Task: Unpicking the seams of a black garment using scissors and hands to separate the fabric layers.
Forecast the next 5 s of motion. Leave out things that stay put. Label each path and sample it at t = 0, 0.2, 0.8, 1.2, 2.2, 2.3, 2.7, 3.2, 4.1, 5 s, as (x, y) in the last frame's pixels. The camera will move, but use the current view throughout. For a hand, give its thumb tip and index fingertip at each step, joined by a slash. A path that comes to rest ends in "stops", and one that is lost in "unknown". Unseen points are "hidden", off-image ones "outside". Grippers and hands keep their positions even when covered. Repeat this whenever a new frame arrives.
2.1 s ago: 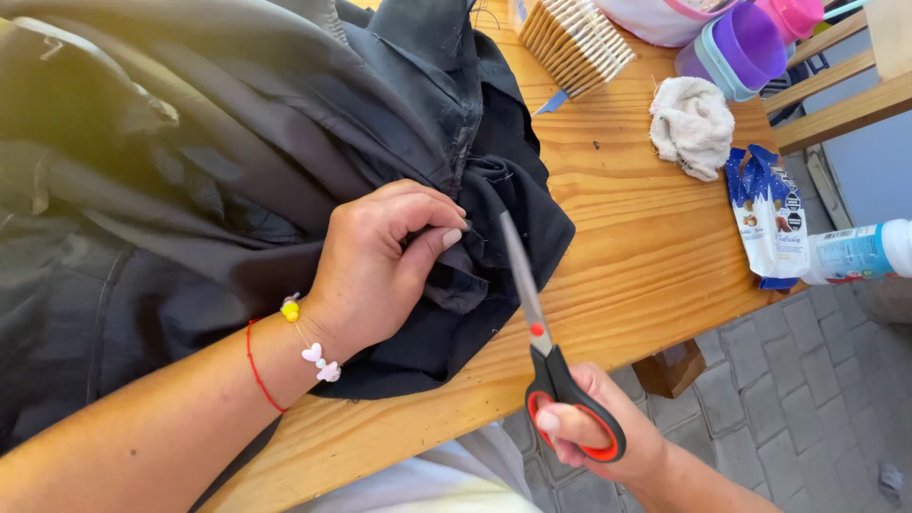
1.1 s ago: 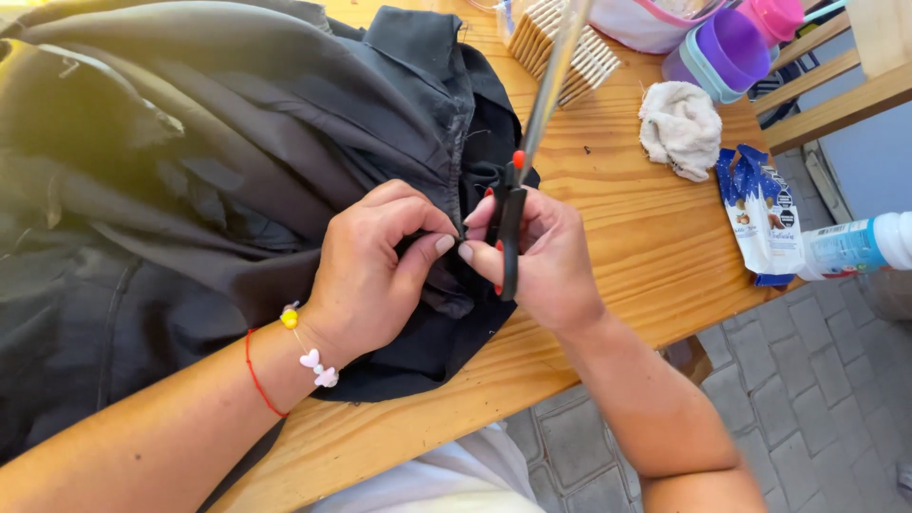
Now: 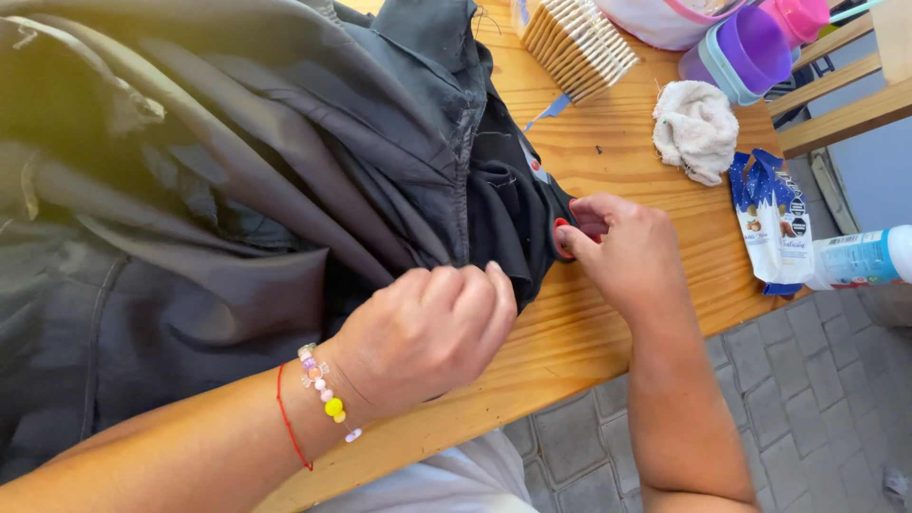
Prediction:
black and red scissors: (543, 181) (589, 186) stops
left hand: (490, 292)/(498, 279) (454, 250)/(445, 285) (428, 187)/(419, 227) (430, 244)/(453, 239) (457, 273)/(422, 297) (468, 283)/(430, 309) (450, 231)/(458, 198) (472, 240)/(477, 199) (421, 200)/(416, 210) (447, 230)/(449, 217)
right hand: (560, 234)/(570, 217) (555, 223)/(567, 209) (472, 170)/(466, 191) (471, 251)/(480, 215) (506, 243)/(513, 241) (527, 238)/(529, 250) (520, 267)/(513, 253) (505, 267)/(492, 266) (507, 278)/(462, 238) (485, 208)/(487, 207)

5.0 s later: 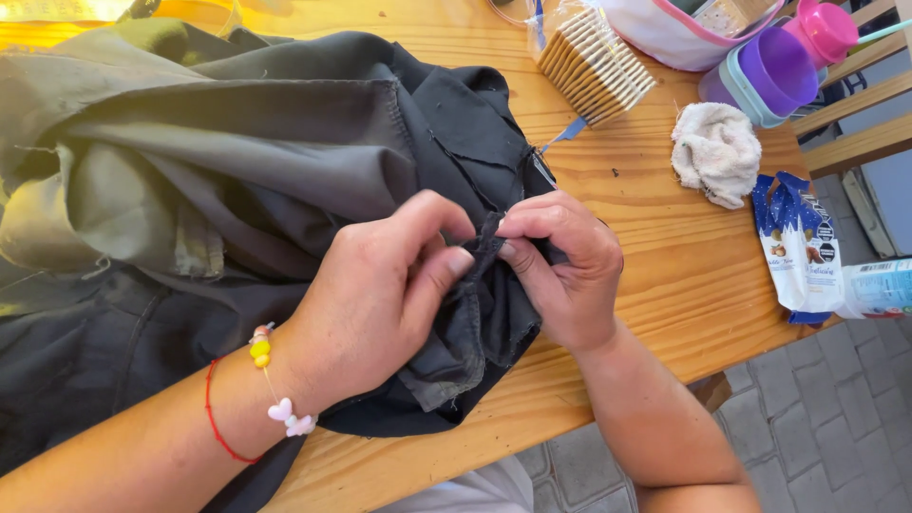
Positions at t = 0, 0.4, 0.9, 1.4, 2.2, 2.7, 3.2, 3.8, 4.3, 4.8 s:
left hand: (461, 257)/(462, 244) (469, 304)/(453, 282) (414, 274)/(445, 280) (413, 287)/(448, 260) (479, 288)/(472, 288) (419, 247)/(404, 288) (477, 289)/(496, 238) (466, 272)/(465, 288) (473, 294)/(472, 291) (456, 275)/(461, 286)
right hand: (499, 235)/(501, 234) (520, 233)/(521, 234) (514, 243)/(541, 251) (520, 240)/(552, 259) (491, 282)/(492, 263) (541, 229)/(533, 232) (539, 243)/(526, 241) (521, 247)/(517, 244) (514, 253)/(507, 252) (473, 283)/(478, 270)

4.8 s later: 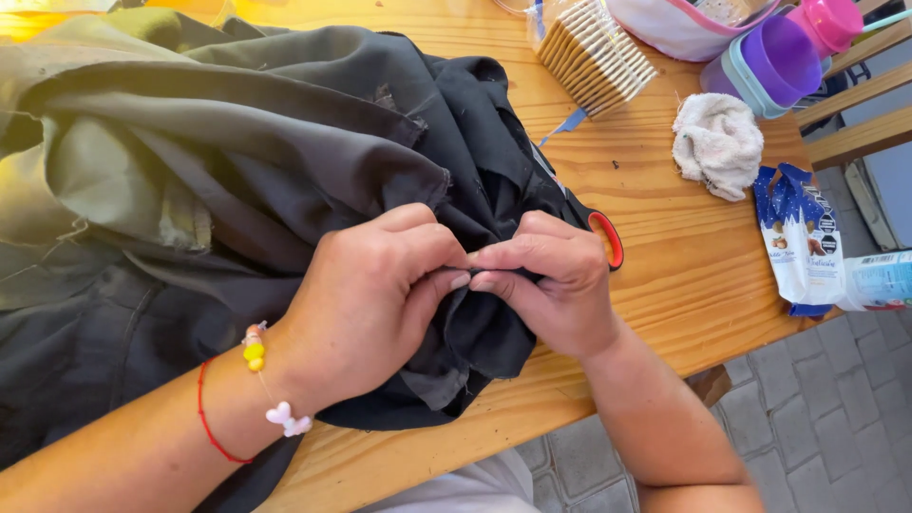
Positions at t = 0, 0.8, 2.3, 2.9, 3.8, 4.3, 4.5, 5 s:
black and red scissors: (580, 212) (580, 212) (567, 270) (576, 254) (568, 259) (573, 263) (576, 270) (522, 294)
black garment with grey lining: (278, 224) (277, 223) (270, 227) (249, 237) (248, 236) (248, 236) (246, 236) (263, 230)
left hand: (455, 268)/(460, 279) (463, 278)/(460, 270) (453, 275)/(455, 273) (450, 275)/(445, 296) (449, 276)/(448, 295) (452, 277)/(443, 297) (451, 273)/(446, 296) (461, 284)/(469, 300)
right hand: (472, 277)/(478, 263) (474, 260)/(500, 268) (588, 234)/(532, 212) (525, 255)/(505, 266) (506, 266)/(502, 269) (505, 273)/(500, 268) (518, 269)/(517, 268) (478, 299)/(492, 296)

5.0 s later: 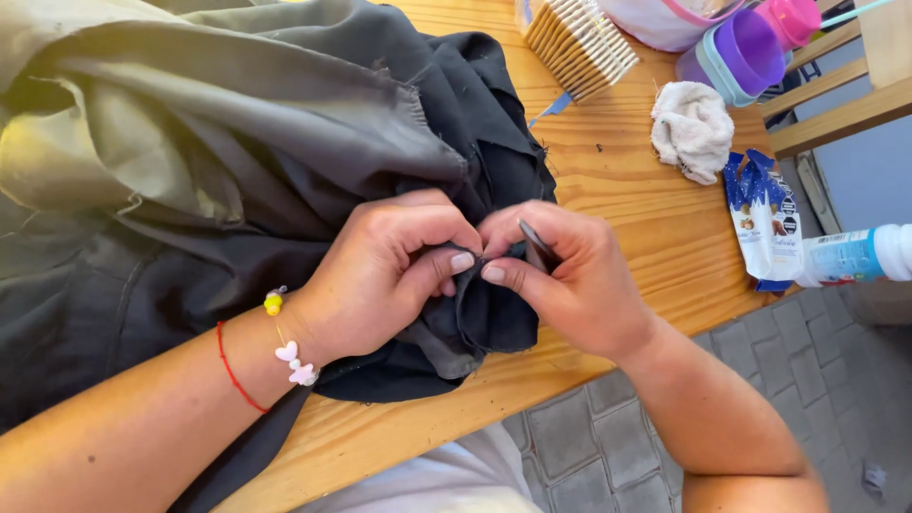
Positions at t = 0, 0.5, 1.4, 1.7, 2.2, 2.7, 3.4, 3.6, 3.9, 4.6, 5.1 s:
black and red scissors: (540, 245) (562, 252) (577, 247) (620, 223) (616, 216) (609, 218) (569, 251) (613, 243) (614, 251) (577, 277) (620, 262)
left hand: (465, 252)/(473, 267) (477, 254)/(486, 255) (472, 272)/(467, 267) (457, 261)/(472, 277) (460, 264)/(469, 280) (457, 266)/(467, 282) (454, 266)/(474, 275) (441, 243)/(458, 257) (491, 275)/(489, 259) (474, 268)/(488, 283) (467, 270)/(481, 290)
right hand: (481, 267)/(494, 264) (522, 249)/(523, 256) (536, 265)/(544, 169) (543, 239)/(520, 240) (527, 247)/(524, 252) (522, 255)/(507, 246) (490, 268)/(500, 271) (546, 241)/(550, 253) (536, 247)/(535, 246) (500, 291)/(501, 288) (544, 259)/(517, 249)

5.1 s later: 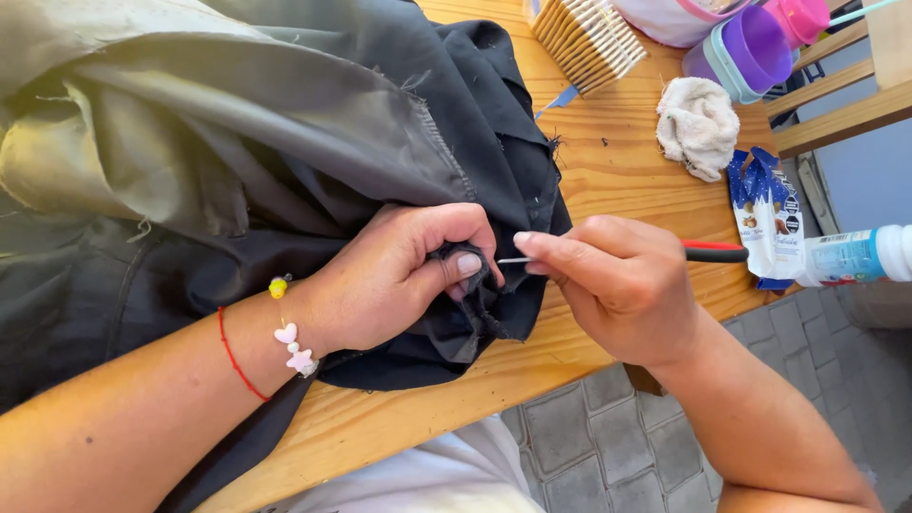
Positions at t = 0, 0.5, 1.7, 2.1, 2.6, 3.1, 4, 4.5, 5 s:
black and red scissors: (627, 254) (624, 254) (613, 253) (619, 250) (561, 278) (616, 255) (584, 288) (640, 273) (612, 263)
left hand: (473, 259)/(486, 280) (476, 256)/(473, 278) (479, 259)/(468, 285) (479, 259)/(465, 289) (487, 257)/(491, 282) (488, 256)/(487, 272) (485, 271)/(507, 279) (480, 277)/(475, 291) (474, 268)/(461, 283)
right hand: (550, 250)/(523, 240) (537, 255)/(531, 253) (526, 267)/(526, 261) (527, 262)/(510, 251) (490, 291)/(503, 268) (561, 258)/(535, 255) (507, 303)/(518, 295) (584, 263)/(543, 198) (543, 257)/(544, 276)

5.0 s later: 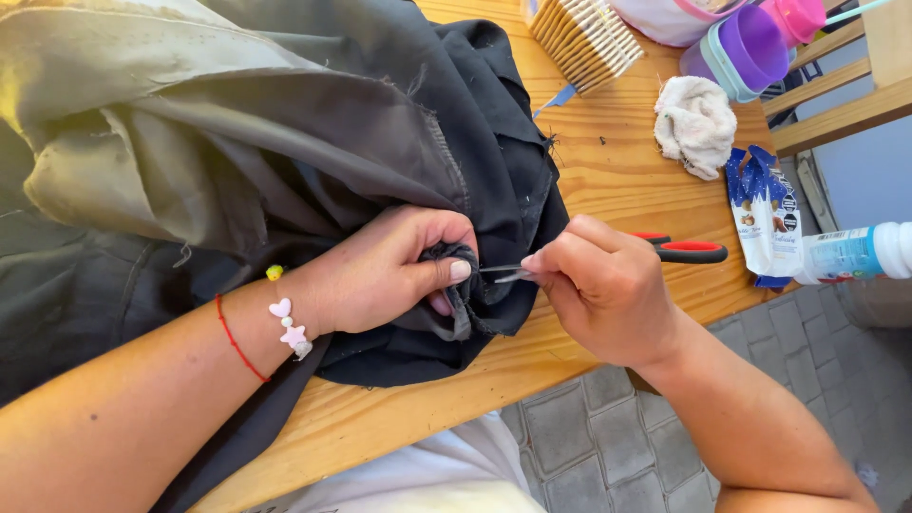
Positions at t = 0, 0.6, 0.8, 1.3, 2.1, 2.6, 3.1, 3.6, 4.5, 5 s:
black and red scissors: (610, 259) (618, 254) (616, 256) (628, 256) (563, 257) (588, 256) (635, 236) (626, 247) (696, 326) (692, 334)
black garment with grey lining: (271, 185) (274, 185) (272, 187) (272, 188) (272, 180) (284, 181) (295, 180) (284, 182) (330, 214) (321, 220)
left hand: (473, 265)/(460, 280) (470, 265)/(461, 282) (471, 267)/(460, 282) (470, 267)/(453, 282) (477, 264)/(486, 278) (476, 285)/(469, 297) (473, 283)/(461, 270) (448, 240)/(438, 261) (509, 366)/(488, 391) (484, 438)/(506, 436)
right hand: (542, 254)/(542, 273) (533, 265)/(507, 250) (525, 270)/(507, 253) (515, 267)/(500, 254) (500, 295)/(515, 236) (502, 283)/(501, 284) (571, 230)/(558, 233) (572, 244)/(543, 235) (610, 305)/(615, 316) (603, 295)/(603, 300)

